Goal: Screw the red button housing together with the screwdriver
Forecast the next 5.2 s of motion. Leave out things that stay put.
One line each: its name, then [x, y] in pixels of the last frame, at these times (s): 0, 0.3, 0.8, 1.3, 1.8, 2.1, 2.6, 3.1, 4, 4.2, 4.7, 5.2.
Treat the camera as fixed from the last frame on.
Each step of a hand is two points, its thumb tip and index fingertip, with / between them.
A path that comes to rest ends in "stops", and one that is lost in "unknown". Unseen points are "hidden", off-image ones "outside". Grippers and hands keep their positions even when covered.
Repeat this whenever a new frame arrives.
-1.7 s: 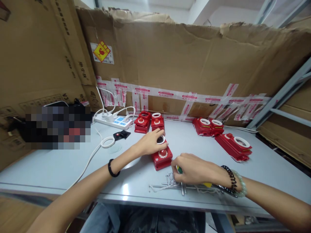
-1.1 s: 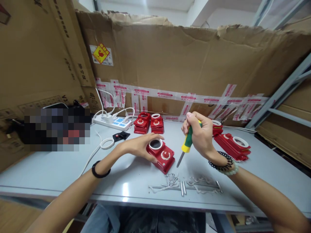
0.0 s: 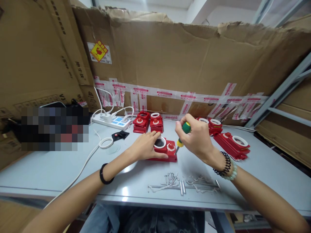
green and yellow screwdriver: [181, 138] [179, 138] [181, 140] [181, 140] [181, 138] [183, 139] [184, 141] [183, 142] [181, 137] [182, 133] [203, 167] [203, 172]
right hand: [178, 122]/[181, 127] [177, 126]/[180, 128] [179, 133]/[183, 132] [184, 140]/[177, 132] [180, 129]/[183, 128] [181, 131]/[182, 127] [173, 127]/[180, 119] [175, 137]/[178, 126] [182, 133]/[176, 121] [185, 127]/[179, 110] [172, 150]/[183, 157] [177, 152]/[178, 156]

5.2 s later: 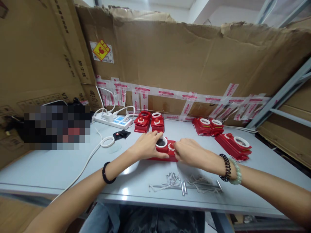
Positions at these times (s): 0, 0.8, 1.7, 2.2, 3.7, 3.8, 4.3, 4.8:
green and yellow screwdriver: [205, 173] [207, 183] [204, 159] [215, 153] [200, 144] [199, 144] [232, 173] [202, 147]
red housing cover: [166, 147] [166, 147] [170, 139] [184, 131] [176, 138] [177, 138] [199, 150] [190, 141]
white plastic ring: [161, 142] [161, 142] [166, 133] [179, 124] [169, 133] [168, 133] [185, 142] [180, 136]
black square module: [160, 142] [160, 142] [160, 144] [161, 145] [127, 135] stops
left hand: [170, 156]/[163, 139] [171, 156]/[163, 138] [157, 139]/[159, 126] [163, 153]/[164, 145] [168, 140]/[170, 126] [175, 141]/[175, 128] [184, 156]/[193, 141] [181, 140]/[182, 130]
right hand: [178, 152]/[179, 156] [177, 168]/[176, 166] [177, 151]/[175, 137] [190, 136]/[191, 128] [182, 149]/[185, 131] [182, 148]/[185, 131] [198, 135]/[187, 151] [182, 156]/[188, 133]

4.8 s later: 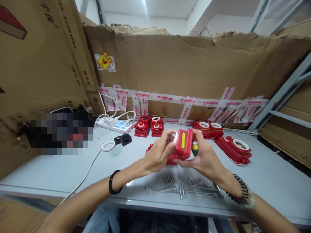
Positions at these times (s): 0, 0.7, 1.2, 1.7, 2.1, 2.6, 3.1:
red housing cover: [184, 144] [182, 142] [174, 148] [173, 150] [182, 145] [176, 148] [180, 137]
white plastic ring: [175, 139] [174, 144] [167, 145] [166, 146] [172, 143] [159, 144] [109, 143]
left hand: [174, 143]/[177, 133] [174, 151]/[182, 135] [169, 137]/[172, 137] [167, 138]/[172, 140] [172, 150]/[175, 134] [157, 128]/[159, 149] [115, 140]/[109, 139]
right hand: [177, 158]/[183, 136] [177, 158]/[182, 132] [177, 154]/[179, 134] [179, 151]/[176, 138] [178, 152]/[182, 132] [184, 148]/[177, 145] [179, 148]/[183, 126]

